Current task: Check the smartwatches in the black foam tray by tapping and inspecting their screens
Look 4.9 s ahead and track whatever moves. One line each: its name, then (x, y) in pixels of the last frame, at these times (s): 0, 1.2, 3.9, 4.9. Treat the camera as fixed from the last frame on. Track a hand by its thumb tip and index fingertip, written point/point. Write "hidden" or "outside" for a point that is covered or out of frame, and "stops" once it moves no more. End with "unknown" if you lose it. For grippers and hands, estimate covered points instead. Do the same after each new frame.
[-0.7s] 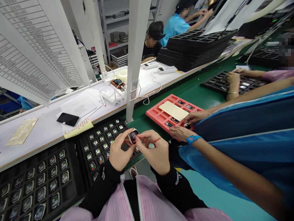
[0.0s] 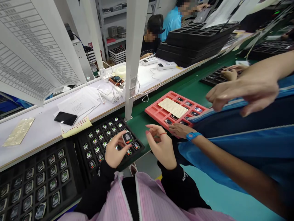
smartwatch body: (128, 138) (97, 149) hidden hidden
smartwatch body: (89, 155) (89, 155) (87, 156) (86, 148)
left hand: (130, 145)/(126, 132) (100, 148)/(94, 145) (92, 160)/(91, 151) (101, 145)/(101, 140)
right hand: (147, 132)/(146, 128) (150, 142)/(148, 139) (110, 144)/(111, 144) (113, 140)/(111, 139)

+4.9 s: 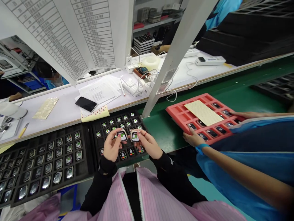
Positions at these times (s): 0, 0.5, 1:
smartwatch body: (122, 136) (132, 141) (132, 145)
smartwatch body: (135, 136) (142, 138) (143, 140)
left hand: (122, 136)/(121, 130) (134, 144)/(131, 133) (132, 146)/(131, 136)
right hand: (136, 133)/(131, 132) (141, 142)/(137, 134) (142, 143)/(137, 136)

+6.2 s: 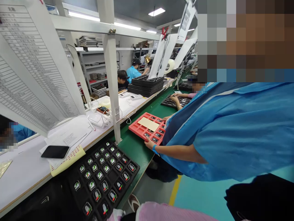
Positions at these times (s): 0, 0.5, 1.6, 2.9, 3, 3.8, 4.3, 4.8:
smartwatch body: hidden (88, 163) (99, 143) (91, 133) (91, 134) (96, 143) (93, 150) (84, 187)
smartwatch body: hidden (133, 146) (110, 139) (104, 128) (104, 129) (105, 137) (105, 141) (114, 177)

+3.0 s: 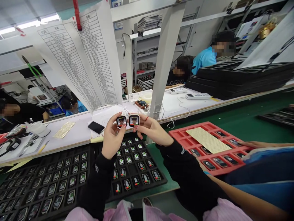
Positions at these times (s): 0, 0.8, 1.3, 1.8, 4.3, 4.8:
smartwatch body: (121, 121) (124, 130) (120, 135) (108, 159) hidden hidden
smartwatch body: (134, 120) (133, 128) (133, 132) (133, 167) hidden hidden
left hand: (127, 125)/(122, 113) (128, 134)/(124, 123) (124, 136)/(121, 129) (112, 162)/(109, 155) unknown
right hand: (134, 126)/(128, 115) (134, 130)/(128, 124) (132, 137)/(128, 128) (134, 172)/(132, 162) (152, 173)/(150, 170) (133, 158)/(132, 155)

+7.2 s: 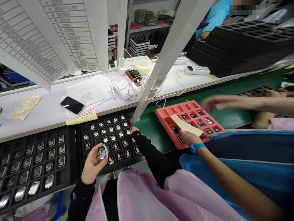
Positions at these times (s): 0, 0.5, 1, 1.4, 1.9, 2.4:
smartwatch body: (102, 152) (103, 152) (101, 152) (108, 146) (113, 148) (112, 150)
smartwatch body: (129, 131) (127, 131) (125, 131) (123, 130) (125, 129) (127, 131)
left hand: (108, 158)/(103, 145) (110, 156)/(102, 145) (107, 156)/(101, 144) (106, 147)/(107, 136) (112, 151)/(113, 138) (113, 153)/(113, 139)

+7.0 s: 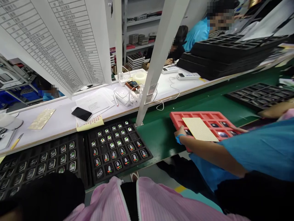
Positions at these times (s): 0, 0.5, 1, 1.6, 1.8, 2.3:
smartwatch body: hidden hidden (98, 145) (114, 132) (114, 130) (112, 124)
smartwatch body: hidden hidden (137, 130) (128, 126) (127, 125) (127, 117)

